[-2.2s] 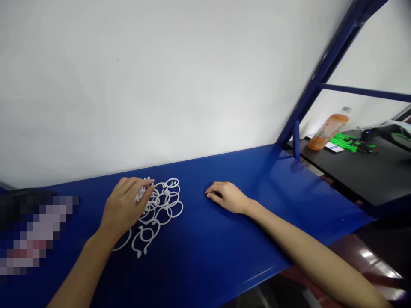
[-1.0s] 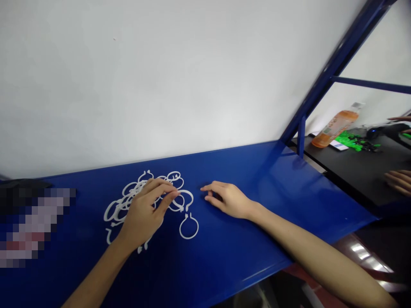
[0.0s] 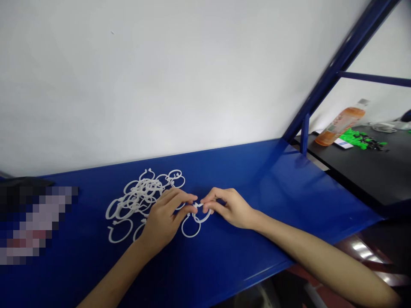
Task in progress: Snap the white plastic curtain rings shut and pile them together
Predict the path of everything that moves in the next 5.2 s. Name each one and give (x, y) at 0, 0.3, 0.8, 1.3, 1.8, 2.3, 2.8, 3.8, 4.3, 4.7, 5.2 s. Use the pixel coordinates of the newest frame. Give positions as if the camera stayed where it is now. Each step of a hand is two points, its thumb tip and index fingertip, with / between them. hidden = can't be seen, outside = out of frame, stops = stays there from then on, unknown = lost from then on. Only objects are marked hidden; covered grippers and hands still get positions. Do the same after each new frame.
white plastic curtain ring: (202, 212) (204, 221) (231, 175) (236, 174) stops
white plastic curtain ring: (191, 226) (191, 226) (192, 227) (201, 208) (206, 220) (218, 186) (230, 174) (233, 169) stops
white plastic curtain ring: hidden hidden hidden hidden hidden (178, 202) (195, 199) (203, 218) (208, 193) (229, 175) (228, 176)
left hand: (195, 203)/(195, 201) (193, 203)/(198, 207) (190, 213)/(195, 206) (195, 206)/(193, 207) (194, 205)/(195, 210) (191, 204)/(183, 198) (192, 207)/(194, 209) (197, 207)/(197, 209) (189, 197)/(186, 184) (177, 191)/(177, 182) (177, 191)/(181, 190)
right hand: (205, 203)/(203, 206) (206, 214)/(205, 219) (231, 171)/(228, 170) (206, 208)/(203, 196) (205, 214)/(201, 217) (219, 181)/(212, 180) (232, 167)/(231, 162) (204, 212)/(203, 214) (211, 189)/(207, 189) (235, 165)/(233, 164) (229, 165)/(227, 162)

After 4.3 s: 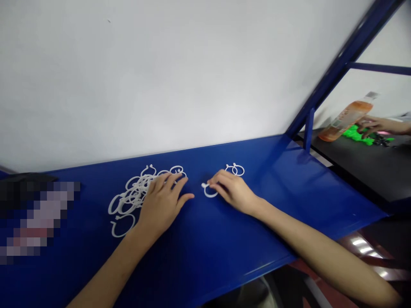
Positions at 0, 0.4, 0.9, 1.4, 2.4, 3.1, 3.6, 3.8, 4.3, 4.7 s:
white plastic curtain ring: (211, 189) (231, 171) stops
white plastic curtain ring: hidden (181, 181) (184, 179) (207, 200) (230, 163) (223, 167) stops
white plastic curtain ring: hidden hidden hidden hidden (184, 189) (201, 191) (205, 198) (213, 207) (205, 205) (204, 212)
left hand: (191, 193)/(188, 180) (179, 187)/(179, 178) (179, 187)/(183, 186) (194, 200)/(207, 203) (186, 193)/(186, 192) (199, 202)/(202, 202) (197, 197)/(196, 186) (202, 205)/(207, 198) (200, 201)/(195, 204) (201, 201)/(197, 204)
right hand: (214, 185)/(209, 185) (237, 161)/(235, 160) (231, 161)/(229, 158) (210, 195)/(203, 193) (233, 159)/(230, 157) (205, 196)/(207, 194) (209, 196)/(205, 195) (208, 202)/(202, 205) (209, 201)/(205, 199) (207, 207)/(205, 208)

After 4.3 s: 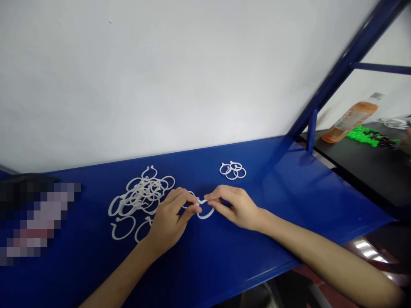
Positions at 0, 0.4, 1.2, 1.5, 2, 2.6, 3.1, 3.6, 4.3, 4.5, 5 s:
white plastic curtain ring: (205, 210) (205, 217) (233, 169) (232, 171) (224, 174) (224, 174) hidden hidden hidden hidden hidden
white plastic curtain ring: (189, 199) (189, 199) (193, 200) (194, 201) (202, 205) (207, 216) (223, 173) (225, 167) hidden hidden hidden
white plastic curtain ring: hidden hidden hidden hidden hidden hidden hidden hidden (188, 191) (199, 202) (207, 201)
white plastic curtain ring: hidden hidden hidden hidden hidden hidden hidden hidden (187, 193) (195, 205) (200, 210)
white plastic curtain ring: hidden hidden hidden hidden hidden hidden hidden hidden (188, 192) (195, 208) (198, 215)
white plastic curtain ring: hidden hidden hidden hidden hidden hidden hidden hidden (186, 193) (193, 216) (196, 218)
left hand: (200, 204)/(196, 207) (201, 204)/(197, 206) (194, 202)/(197, 193) (194, 202)/(196, 199) (198, 205)/(198, 203) (194, 202)/(197, 211) (182, 191)/(179, 180) (169, 187)/(170, 182) (188, 195)/(186, 189) (197, 204)/(195, 196) (194, 201)/(200, 197)
right hand: (210, 203)/(206, 202) (208, 210)/(206, 211) (236, 162)/(233, 161) (236, 163)/(233, 163) (209, 209)/(200, 198) (210, 213)/(208, 217) (226, 168)/(222, 168) (234, 159)/(231, 160) (210, 189)/(206, 176) (203, 204)/(197, 199) (209, 196)/(200, 193)

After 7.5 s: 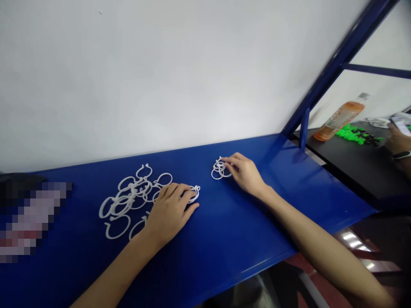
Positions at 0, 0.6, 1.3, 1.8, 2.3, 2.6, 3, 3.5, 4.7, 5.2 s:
white plastic curtain ring: (193, 192) (189, 194) (198, 203) (203, 198) (204, 202) (203, 202) (204, 198) (212, 201) (228, 170) (236, 172)
white plastic curtain ring: (191, 194) (187, 197) (197, 209) (199, 203) (204, 206) (201, 207) (202, 208) stops
white plastic curtain ring: (189, 208) (185, 200) (194, 212) (195, 204) (199, 203) (196, 207) stops
left hand: (196, 201)/(196, 194) (188, 190)/(186, 193) (199, 201)/(198, 195) (199, 205)/(200, 189) (201, 204)/(199, 194) (204, 211)/(200, 195) (201, 205)/(201, 198) (199, 203)/(202, 195) (205, 210)/(205, 196) (203, 214)/(206, 198)
right hand: (225, 163)/(220, 161) (238, 160)/(239, 161) (203, 199)/(202, 197) (207, 193)/(198, 192) (204, 193)/(201, 194) (202, 197)/(204, 197) (203, 194)/(207, 192) (205, 196)/(209, 193) (228, 168)/(223, 166) (236, 166)/(234, 165)

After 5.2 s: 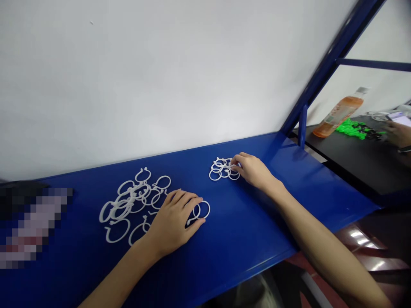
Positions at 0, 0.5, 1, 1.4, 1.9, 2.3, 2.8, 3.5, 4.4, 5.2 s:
white plastic curtain ring: (202, 210) (203, 206) (209, 200) (210, 198) (205, 213) (218, 180) (223, 176) hidden hidden hidden
white plastic curtain ring: (193, 210) (193, 208) (196, 199) (187, 196) (187, 196) (187, 196) (190, 198) (201, 200) (202, 205) (218, 175)
left hand: (201, 216)/(204, 200) (203, 212)/(201, 197) (196, 204)/(199, 194) (197, 204)/(196, 193) (193, 204)/(198, 207) (194, 204)/(191, 183) (192, 202)/(190, 185) (198, 207)/(199, 193) (193, 202)/(191, 196) (180, 193)/(187, 191)
right hand: (233, 166)/(232, 166) (215, 178)/(214, 176) (207, 195)/(204, 196) (208, 192)/(206, 191) (203, 210)/(203, 212) (218, 175)/(218, 177) (225, 167)/(225, 165) (205, 196)/(198, 190) (203, 201)/(203, 202) (214, 175)/(213, 176)

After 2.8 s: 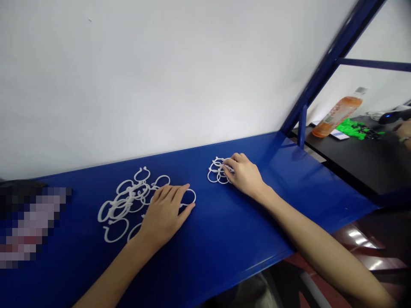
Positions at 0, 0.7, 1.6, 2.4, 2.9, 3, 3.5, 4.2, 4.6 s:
white plastic curtain ring: (189, 198) (200, 200) (201, 205) (217, 175) (215, 177) (215, 177) (215, 177) (215, 177) hidden
white plastic curtain ring: hidden hidden hidden (184, 198) (195, 216) (198, 219) (206, 208) (207, 214) (213, 182)
left hand: (192, 201)/(190, 185) (197, 207)/(198, 193) (192, 202)/(190, 196) (179, 192)/(187, 190) (186, 208)/(191, 208) (188, 209)/(193, 214) (192, 202)/(193, 194) (194, 206)/(201, 204) (174, 187)/(173, 178)
right hand: (224, 166)/(224, 165) (204, 196)/(197, 190) (202, 201)/(203, 202) (214, 174)/(212, 175) (196, 209)/(196, 210) (197, 211)/(198, 215) (203, 199)/(200, 200) (205, 206)/(201, 211) (212, 182)/(206, 181)

